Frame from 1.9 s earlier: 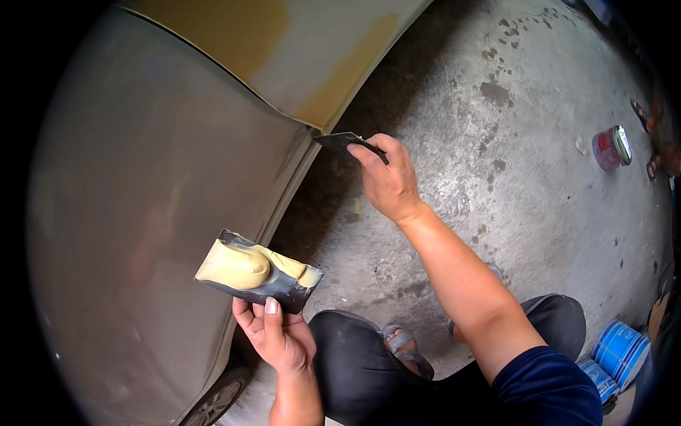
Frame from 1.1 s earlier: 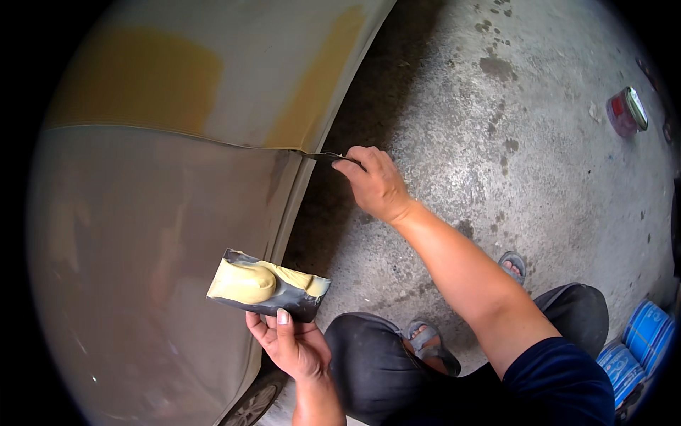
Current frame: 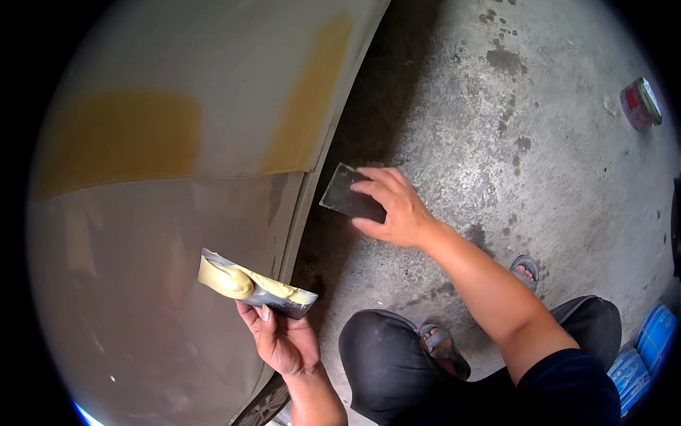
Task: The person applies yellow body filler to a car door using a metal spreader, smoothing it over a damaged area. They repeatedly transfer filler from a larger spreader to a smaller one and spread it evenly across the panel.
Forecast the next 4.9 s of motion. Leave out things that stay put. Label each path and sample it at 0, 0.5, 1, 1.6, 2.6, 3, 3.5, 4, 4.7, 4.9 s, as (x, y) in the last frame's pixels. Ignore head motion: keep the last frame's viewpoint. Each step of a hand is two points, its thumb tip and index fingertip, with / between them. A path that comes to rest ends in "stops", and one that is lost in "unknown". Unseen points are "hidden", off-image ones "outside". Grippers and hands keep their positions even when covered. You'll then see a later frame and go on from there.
large metal spreader with yellow filler: (255, 285) (258, 300) (261, 294) (266, 288) (287, 290) (291, 274) (283, 241) (338, 318) (365, 424) (344, 420)
small dark metal spreader: (354, 195) (319, 166) (332, 173) (328, 160) (327, 186) (351, 213) (470, 253) (458, 317) (384, 414) outside
left hand: (268, 317)/(238, 284) (268, 326)/(240, 301) (271, 324)/(244, 297) (273, 319)/(246, 292) (294, 318)/(269, 291) (300, 302)/(275, 274) (304, 280)/(262, 237) (379, 375)/(343, 336) outside/(341, 409) outside/(320, 402)
right hand: (362, 220)/(359, 185) (322, 193)/(319, 166) (331, 200)/(329, 172) (336, 192)/(329, 166) (362, 194)/(339, 186) (380, 233)/(357, 213) (504, 261)/(494, 212) (477, 326)/(479, 285) (426, 419)/(386, 421) outside

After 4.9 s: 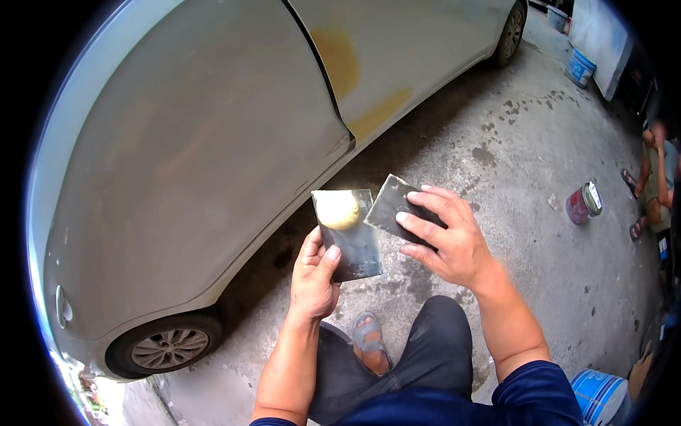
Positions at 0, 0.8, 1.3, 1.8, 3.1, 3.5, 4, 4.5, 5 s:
large metal spreader with yellow filler: (347, 234) (288, 165) outside hidden hidden hidden hidden hidden hidden
small dark metal spreader: (404, 212) (435, 213) (432, 207) (408, 190) (370, 173) (366, 174) (376, 161) (377, 157) (375, 170)
car door with yellow filler patches: (399, 45) (399, 45) (378, 43) (361, 54) (328, 65) (322, 65) (333, 66) (349, 69) (354, 68)
left hand: (340, 250)/(335, 220) (286, 184)/(275, 146) (223, 4)/outside outside outside/(128, 5) unknown
right hand: (407, 248)/(404, 218) (448, 208)/(432, 202) (445, 205)/(427, 199) (407, 202)/(409, 188) (365, 182)/(372, 171) (360, 184)/(368, 172) (371, 171)/(380, 159) (373, 171)/(379, 153) (370, 182)/(374, 163)

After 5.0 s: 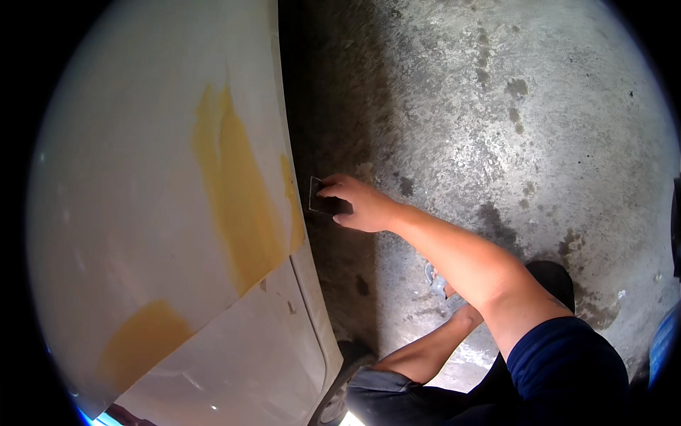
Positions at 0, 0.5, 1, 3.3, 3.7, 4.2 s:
large metal spreader with yellow filler: hidden hidden hidden (129, 416) outside hidden
small dark metal spreader: (328, 197) (328, 218) (323, 218) (312, 210) (317, 208) (304, 168)
car door with yellow filler patches: (160, 186) (160, 182) (158, 180) (154, 171) (165, 176) (162, 174)
left hand: outside/(108, 414) (127, 425)/(119, 416) (124, 424)/(112, 411) (136, 410)/(130, 407) (130, 414)/(133, 421) (132, 417)/(134, 423)
right hand: (336, 219)/(317, 192) (324, 234)/(315, 207) (324, 239)/(320, 214) (331, 222)/(305, 217) (331, 215)/(308, 214) (320, 184)/(294, 176)

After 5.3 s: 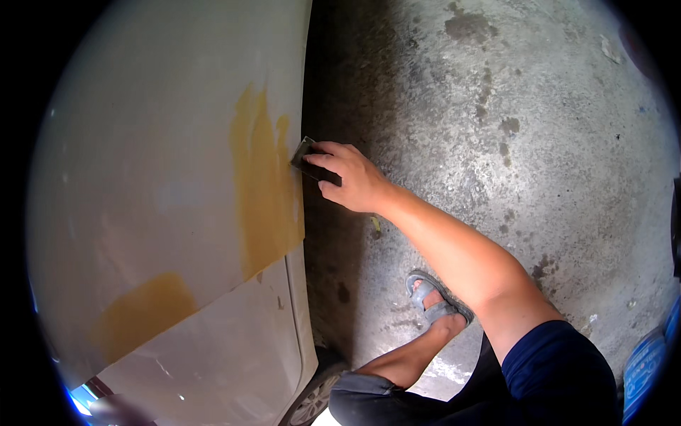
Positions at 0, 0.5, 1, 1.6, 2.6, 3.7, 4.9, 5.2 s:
small dark metal spreader: (316, 162) (301, 168) (307, 225) (321, 233) (315, 186) (319, 192) (316, 177) (309, 181)
right hand: (317, 176)/(304, 146) (310, 192)/(292, 160) (313, 248)/(297, 222) (324, 256)/(312, 226) (322, 213)/(306, 184) (327, 220)/(315, 190) (325, 204)/(316, 173) (314, 201)/(304, 172)

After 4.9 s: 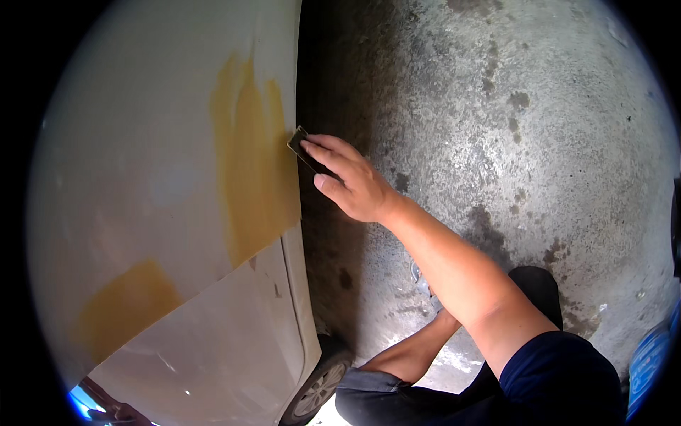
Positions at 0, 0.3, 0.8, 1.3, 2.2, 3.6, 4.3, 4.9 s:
large metal spreader with yellow filler: hidden hidden hidden hidden hidden (247, 337) (256, 306) (105, 369)
small dark metal spreader: (311, 152) (303, 158) (308, 149) (304, 155) (305, 197) (373, 251) (346, 298) (385, 203)
car door with yellow filler patches: (156, 149) (159, 152) (158, 155) (160, 155) (158, 159) (102, 172) (99, 184) (105, 181)
left hand: (107, 399)/(108, 405) (109, 402)/(110, 408) (111, 403)/(113, 408) (110, 403)/(112, 407) (109, 403)/(110, 406) (249, 371)/(226, 336) (273, 354)/(246, 327) (124, 392)/(96, 368)
right hand: (321, 182)/(311, 148) (310, 179)/(298, 148) (311, 162)/(300, 132) (312, 180)/(302, 149) (304, 217)/(303, 187) (383, 281)/(370, 247) (372, 325)/(352, 306) (384, 202)/(374, 182)

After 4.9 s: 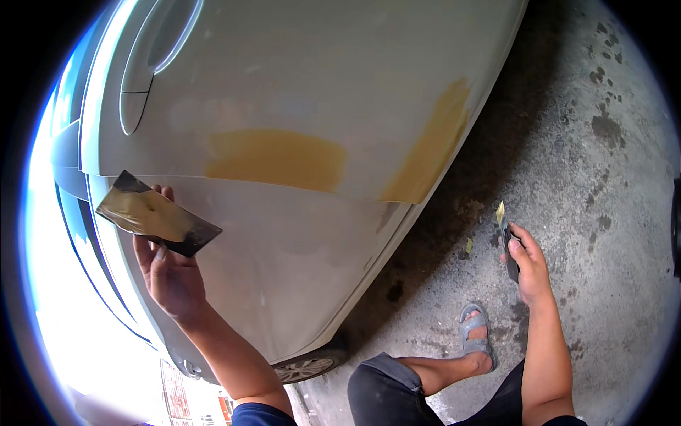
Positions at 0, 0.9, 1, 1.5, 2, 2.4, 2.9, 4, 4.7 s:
large metal spreader with yellow filler: (158, 215) hidden hidden hidden hidden (83, 238) (149, 219) (117, 249) hidden
small dark metal spreader: (508, 242) (492, 123) (488, 121) (471, 159) (445, 211) (437, 253) (245, 298) (501, 119) (471, 157)
car door with yellow filler patches: (314, 69) (343, 74) (342, 75) (328, 86) (333, 88) (332, 84) (303, 57) (347, 60) (340, 86)
left hand: (161, 252)/(142, 207) (122, 240)/(121, 245) (120, 243)/(119, 249) (106, 243)/(103, 248) (105, 244)/(100, 248) (113, 240)/(108, 244) (154, 264)/(137, 206) (131, 253)/(132, 233) (125, 257)/(122, 255)
right hand: (511, 241)/(505, 224) (496, 137)/(494, 123) (493, 136)/(492, 122) (468, 179)/(471, 157) (434, 232)/(445, 206) (423, 270)/(433, 244) (266, 341)/(232, 331) (496, 138)/(503, 115) (465, 181)/(469, 153)

